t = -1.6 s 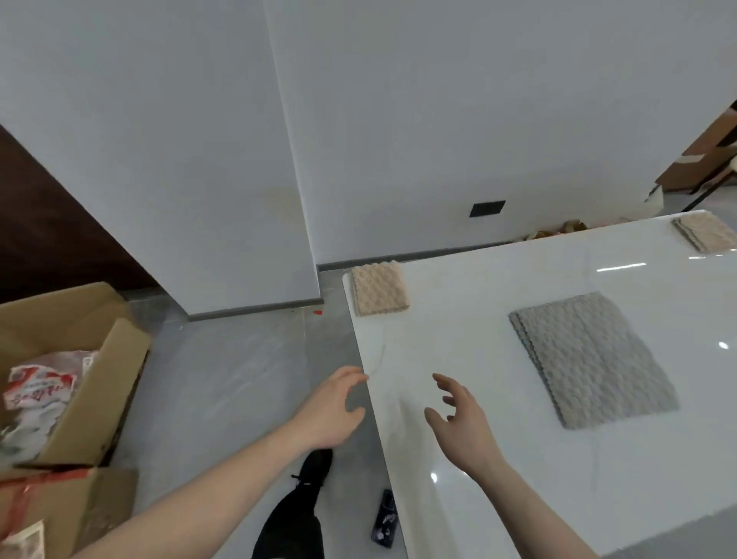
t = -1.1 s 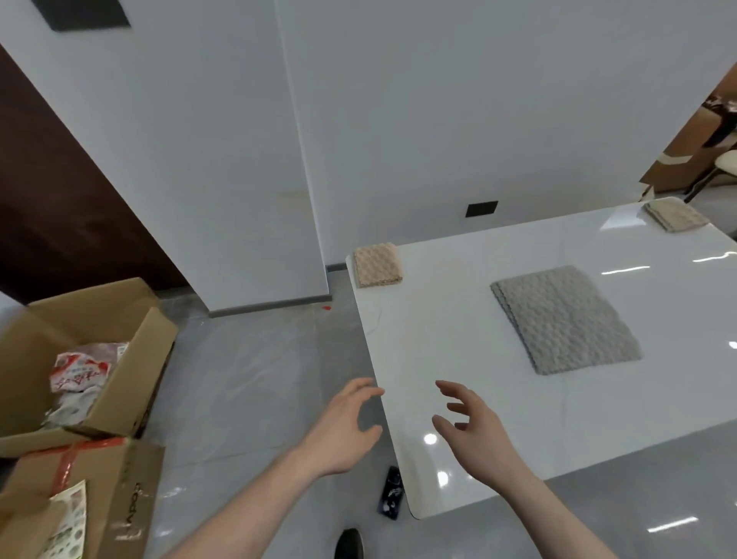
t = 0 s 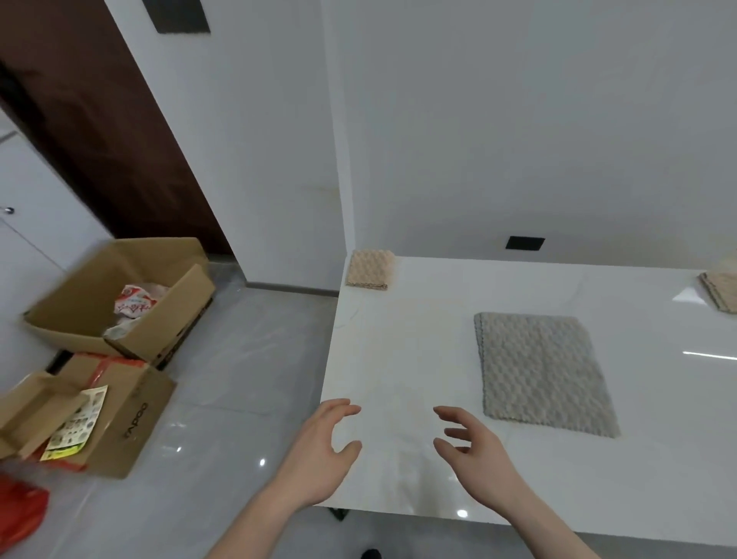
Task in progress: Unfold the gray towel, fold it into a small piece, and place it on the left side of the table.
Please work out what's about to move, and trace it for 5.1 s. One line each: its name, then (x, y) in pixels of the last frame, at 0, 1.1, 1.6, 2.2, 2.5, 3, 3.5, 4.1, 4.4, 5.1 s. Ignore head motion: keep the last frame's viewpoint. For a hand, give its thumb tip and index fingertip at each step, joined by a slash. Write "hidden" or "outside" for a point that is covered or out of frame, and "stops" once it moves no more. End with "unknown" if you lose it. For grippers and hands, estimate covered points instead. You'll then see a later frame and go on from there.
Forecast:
gray textured towel: (544, 371) (544, 371) (543, 372) (608, 342) (631, 365) (616, 466) (607, 509) (542, 455) (529, 449) (579, 436)
left hand: (356, 441)/(360, 409) (537, 440)/(522, 416) (534, 435)/(521, 404) (626, 312)/(634, 307) (705, 315)/(711, 320) (694, 407)/(707, 416) (648, 425)/(656, 433) (550, 417)/(534, 407) (533, 416)/(533, 407) (623, 458)/(616, 463)
right hand: (440, 442)/(435, 411) (634, 442)/(624, 416) (693, 437)/(676, 413) (692, 411)/(677, 383) (691, 384)/(684, 343) (676, 480)/(653, 435) (679, 486)/(683, 506) (580, 438)/(587, 412) (583, 442)/(586, 421) (714, 443)/(710, 446)

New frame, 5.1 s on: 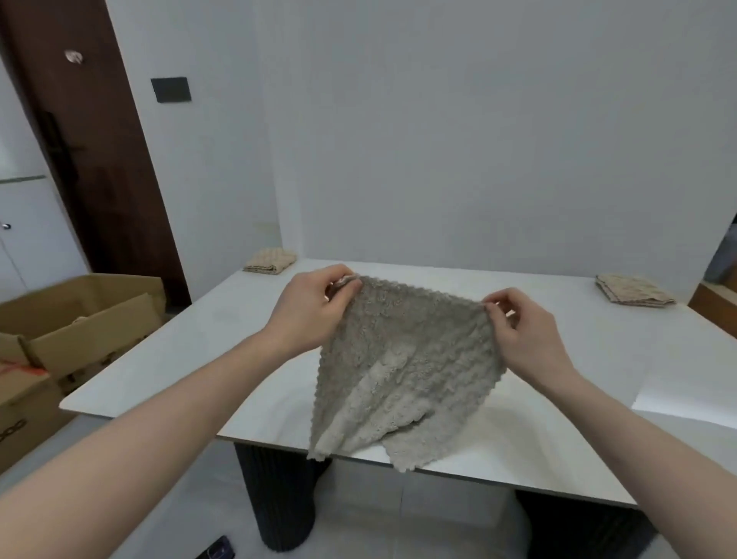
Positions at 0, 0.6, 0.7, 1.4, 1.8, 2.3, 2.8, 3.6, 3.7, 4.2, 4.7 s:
gray textured towel: (403, 369) (421, 353) (418, 367) (409, 369) (407, 398) (405, 397) (408, 398) (399, 400) (401, 401) (408, 402) (382, 393)
left hand: (356, 282)/(354, 295) (348, 235)/(333, 260) (352, 259)/(341, 277) (348, 293)/(351, 295) (339, 369)/(345, 368) (343, 415)/(343, 415) (425, 407)/(414, 368) (346, 373)/(343, 359) (345, 374)/(341, 361) (343, 378)/(334, 367) (338, 374)/(334, 356)
right hand: (489, 305)/(484, 308) (500, 246)/(506, 243) (488, 268)/(489, 265) (472, 302)/(467, 304) (477, 385)/(472, 385) (475, 421)/(473, 425) (439, 392)/(447, 360) (453, 379)/(468, 360) (459, 381)/(470, 362) (470, 385)/(479, 379) (401, 349)/(411, 323)

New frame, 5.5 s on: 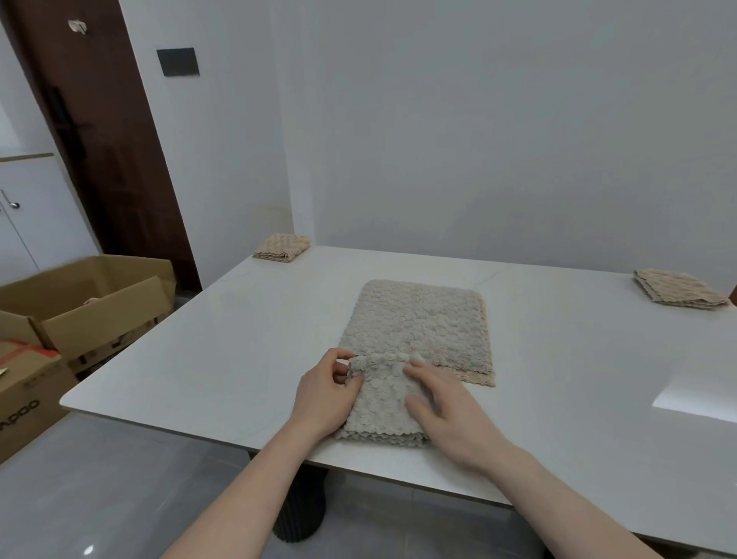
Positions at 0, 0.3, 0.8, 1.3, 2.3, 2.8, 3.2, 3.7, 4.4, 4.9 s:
gray textured towel: (386, 400) (382, 399) (383, 401) (387, 400) (424, 367) (359, 331) (248, 319) (233, 285) (213, 283) (236, 283)
left hand: (363, 375)/(357, 358) (356, 370)/(345, 354) (369, 381)/(370, 378) (355, 393)/(343, 369) (402, 353)/(385, 330) (306, 338)/(305, 306) (176, 321)/(200, 297) (177, 271)/(192, 256) (166, 274)/(190, 262) (193, 273)/(215, 272)
right hand: (406, 397)/(401, 367) (402, 409)/(401, 375) (399, 408)/(401, 374) (417, 404)/(423, 378) (457, 366)/(469, 343) (393, 331)/(387, 322) (259, 305)/(271, 304) (241, 281)/(252, 278) (209, 273)/(218, 273) (232, 271)/(241, 273)

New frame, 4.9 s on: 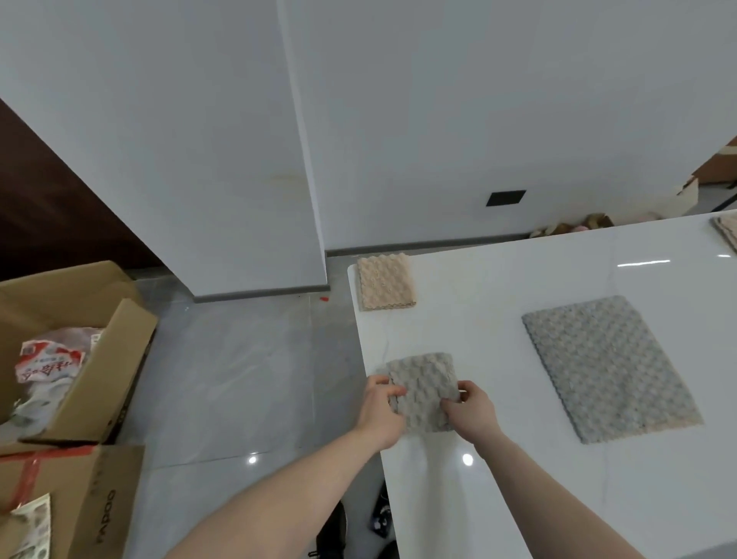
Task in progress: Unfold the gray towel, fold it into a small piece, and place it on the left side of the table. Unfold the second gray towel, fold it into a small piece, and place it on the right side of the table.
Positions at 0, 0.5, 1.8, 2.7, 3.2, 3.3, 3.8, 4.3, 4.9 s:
gray textured towel: (423, 392) (420, 412) (428, 423) stops
gray textured towel: (609, 367) (609, 367) (609, 367) (609, 367) (609, 367) (609, 367) (616, 370) (620, 374) (709, 380)
left hand: (393, 418)/(401, 395) (395, 462)/(413, 428) outside/(625, 531) (696, 479)/(663, 440) (625, 430)/(607, 400) (626, 431)/(609, 402) (618, 435)/(610, 419) (612, 441)/(621, 427) outside
right hand: (447, 404)/(446, 393) (441, 443)/(435, 410) (724, 558)/(709, 504) outside (677, 419)/(671, 395) (679, 419)/(673, 395) (695, 417)/(686, 410) (703, 416)/(694, 409) outside

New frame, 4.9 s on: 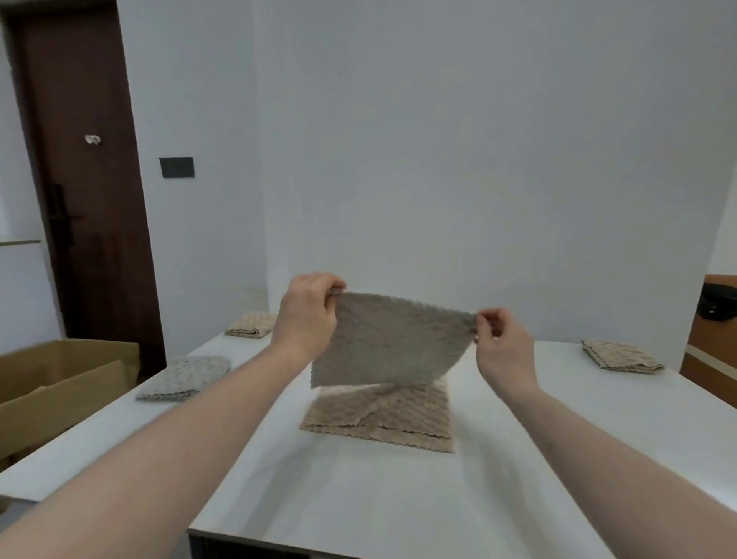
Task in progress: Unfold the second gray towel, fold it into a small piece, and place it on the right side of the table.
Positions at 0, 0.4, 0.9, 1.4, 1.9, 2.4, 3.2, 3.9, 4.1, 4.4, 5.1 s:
gray textured towel: (391, 340) (395, 357) (424, 464) (427, 449) (429, 462) (438, 487) (442, 482) (437, 488) (426, 489) (432, 488) (395, 485)
left hand: (329, 294)/(342, 288) (324, 229)/(326, 236) (348, 351)/(336, 360) (354, 355)/(355, 359) (358, 382)/(359, 380) (362, 455)/(362, 462) (443, 481)/(436, 441) (400, 469)/(393, 441) (359, 452)/(358, 444) (362, 461)/(361, 446) (342, 454)/(355, 451)
right hand: (481, 319)/(474, 321) (520, 270)/(512, 266) (499, 354)/(492, 357) (489, 372)/(477, 367) (510, 395)/(499, 395) (527, 465)/(517, 467) (492, 463)/(495, 435) (492, 463)/(508, 450) (493, 470)/(506, 458) (494, 471)/(504, 456) (393, 430)/(407, 397)

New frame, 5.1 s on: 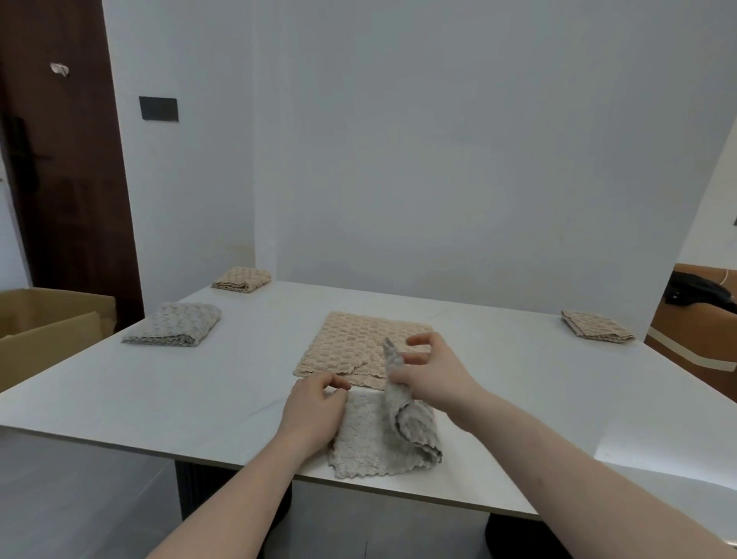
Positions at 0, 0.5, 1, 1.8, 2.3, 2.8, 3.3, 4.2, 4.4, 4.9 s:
gray textured towel: (386, 426) (379, 424) (375, 429) (380, 432) (378, 427) (377, 426) (373, 411) (443, 298) (463, 290) (536, 296)
left hand: (339, 394)/(351, 392) (350, 392)/(339, 409) (361, 405)/(365, 395) (369, 419)/(372, 385) (350, 402)/(343, 381) (347, 410)/(345, 370) (345, 407)/(343, 364) (416, 301)/(415, 304) (434, 290)/(435, 293) (502, 301)/(490, 304)
right hand: (393, 372)/(406, 343) (405, 383)/(396, 370) (394, 422)/(391, 394) (397, 422)/(394, 394) (406, 418)/(409, 394) (411, 419)/(413, 389) (402, 422)/(406, 385) (475, 290)/(468, 287) (492, 286)/(479, 285) (576, 301)/(566, 297)

